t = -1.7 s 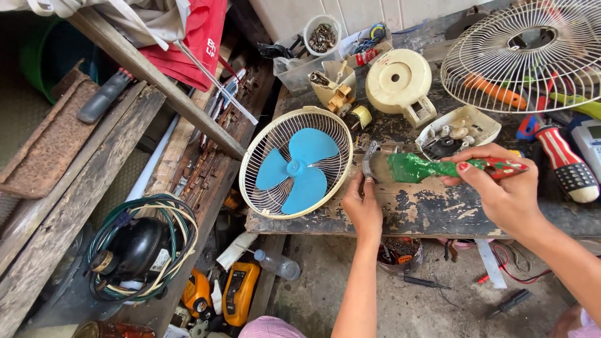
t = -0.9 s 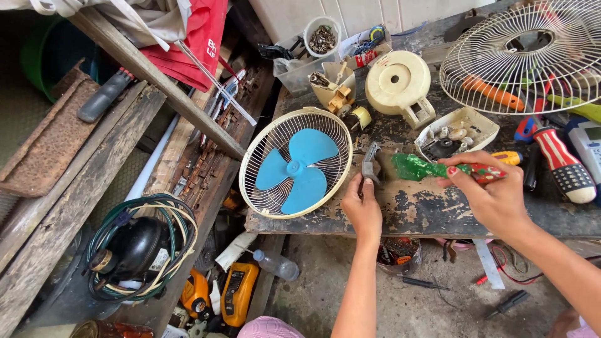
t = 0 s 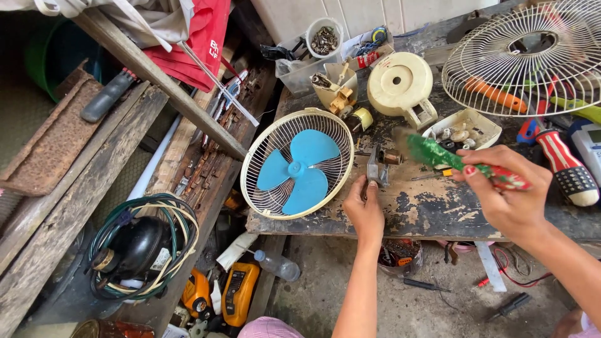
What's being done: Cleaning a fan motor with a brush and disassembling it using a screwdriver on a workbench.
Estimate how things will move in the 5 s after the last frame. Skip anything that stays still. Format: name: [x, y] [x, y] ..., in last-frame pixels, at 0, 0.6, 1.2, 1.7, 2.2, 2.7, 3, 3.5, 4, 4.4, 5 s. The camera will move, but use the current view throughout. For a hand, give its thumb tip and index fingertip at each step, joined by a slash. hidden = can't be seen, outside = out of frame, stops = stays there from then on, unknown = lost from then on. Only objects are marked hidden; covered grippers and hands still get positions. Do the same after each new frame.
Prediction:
green paintbrush with red-tipped handle: [454, 161] [474, 155] [506, 144] [505, 152] [498, 160] [491, 153] [466, 166] [476, 150] [473, 152] [502, 131] [519, 138]
fan motor rotor with grey metal bracket: [379, 163] [391, 163] [411, 158] [403, 154] [398, 155] [407, 168] [401, 167] [400, 176] [399, 172] [404, 163] [397, 163]
left hand: [373, 183]/[366, 173] [379, 180]/[373, 167] [393, 143]/[407, 129] [384, 146]/[399, 129] [393, 151]/[383, 135] [405, 163]/[386, 145] [399, 181]/[391, 165] [396, 191]/[393, 178] [401, 174]/[394, 164] [399, 164]/[401, 160] [394, 167]/[386, 154]
right hand: [467, 167]/[466, 162] [489, 153]/[482, 150] [527, 141]/[520, 140] [521, 149]/[513, 148] [514, 150]/[506, 150] [514, 148]/[506, 144] [480, 166]/[471, 159] [504, 143]/[495, 142] [498, 145]/[489, 142] [538, 122]/[528, 124] [558, 132]/[548, 132]

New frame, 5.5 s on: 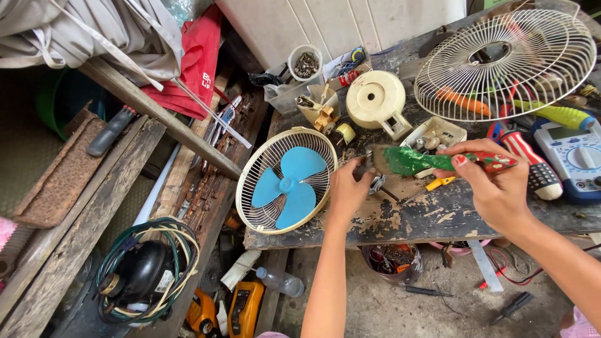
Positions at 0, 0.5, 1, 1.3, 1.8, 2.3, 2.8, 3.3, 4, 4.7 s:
green paintbrush with red-tipped handle: [439, 162] [429, 169] [426, 167] [423, 168] [428, 160] [421, 172] [431, 170] [430, 172] [428, 165] [433, 172]
left hand: [371, 172]/[370, 161] [372, 175]/[362, 163] [366, 176]/[364, 168] stops
right hand: [455, 159]/[448, 154] [444, 165]/[438, 159] [437, 171]/[431, 161] [432, 176]/[432, 169] [437, 166]/[435, 162] [427, 180]/[425, 173] [440, 168]/[433, 168] [441, 163]/[435, 165] [444, 160]/[439, 157] [444, 163]/[438, 164]

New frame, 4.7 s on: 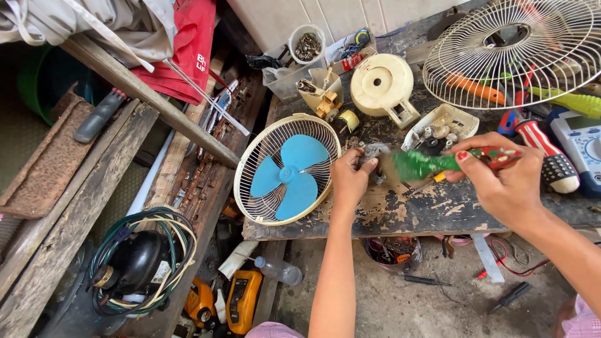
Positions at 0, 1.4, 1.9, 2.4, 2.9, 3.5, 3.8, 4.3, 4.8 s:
green paintbrush with red-tipped handle: [447, 162] [446, 154] [453, 151] [445, 164] [439, 163] [443, 153] [445, 151] [436, 147] [438, 150]
left hand: [375, 162]/[372, 158] [379, 160]/[371, 151] [379, 159]/[371, 151] [380, 159]/[372, 151] [380, 158]/[372, 150] [377, 158]/[370, 149] [378, 160]/[370, 150] [373, 166]/[373, 153] [376, 165]/[365, 148]
right hand: [459, 153]/[453, 153] [464, 147]/[457, 150] [474, 135]/[471, 144] [472, 139]/[465, 143] [458, 144]/[452, 157] [460, 140]/[455, 153] [466, 139]/[460, 140] [461, 140]/[455, 139] [460, 142]/[453, 142]

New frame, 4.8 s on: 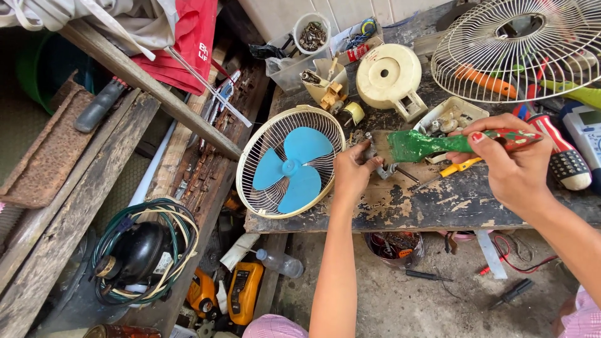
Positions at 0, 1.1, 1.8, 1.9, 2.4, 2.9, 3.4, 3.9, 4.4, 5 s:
green paintbrush with red-tipped handle: [449, 144] [446, 156] [440, 157] [441, 156] [444, 165] [456, 155] [458, 143] [450, 147] [445, 139] [445, 138]
fan motor rotor with grey metal bracket: [382, 162] [382, 150] [382, 150] [383, 150] [385, 153] [385, 153] [385, 155] [383, 159] stops
right hand: [473, 135]/[466, 136] [460, 146]/[455, 146] [455, 144]/[449, 147] [460, 142]/[455, 148] [456, 150]/[449, 160] [476, 141]/[466, 152] [471, 137]/[466, 136] [469, 143]/[464, 138] [470, 142]/[462, 137] [474, 134]/[467, 135]

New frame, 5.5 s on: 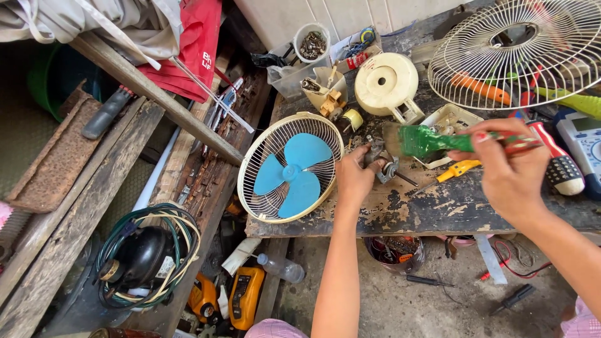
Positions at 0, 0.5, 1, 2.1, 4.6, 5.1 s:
green paintbrush with red-tipped handle: [454, 143] [446, 163] hidden [573, 114] hidden hidden
right hand: [476, 137]/[469, 137] [462, 145]/[456, 153] unknown

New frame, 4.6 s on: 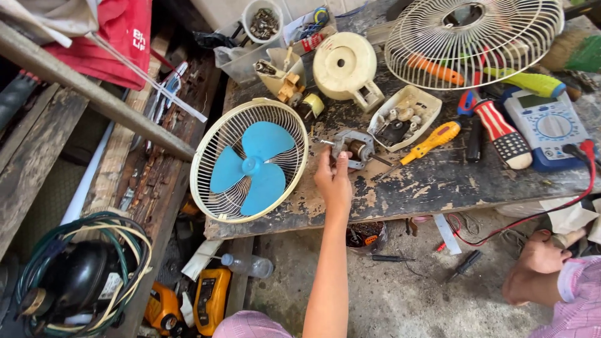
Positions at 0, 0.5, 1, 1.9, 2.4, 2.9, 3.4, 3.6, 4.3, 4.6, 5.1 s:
fan motor rotor with grey metal bracket: [354, 148] [355, 148] [353, 147] [364, 147] [364, 147] [364, 147] [364, 147] [364, 147] [364, 147] [367, 148] [361, 147]
yellow-handled screwdriver: [428, 145] [428, 145] [428, 145] [428, 145] [428, 145] [428, 145] [428, 145] [428, 145] [428, 145] [435, 144] [439, 137]
cream plastic tray of small parts: [405, 118] [405, 118] [405, 118] [392, 121] [394, 123] [398, 119] [406, 116] stops
left hand: [344, 153]/[336, 143] [345, 154]/[337, 143] [348, 150]/[333, 141] [379, 95]/[372, 74] [375, 96]/[373, 89] [375, 96]/[370, 89] [371, 93]/[367, 97] [365, 93]/[368, 98] [368, 119]/[358, 100] [358, 127]/[361, 123] [343, 137]/[348, 138]

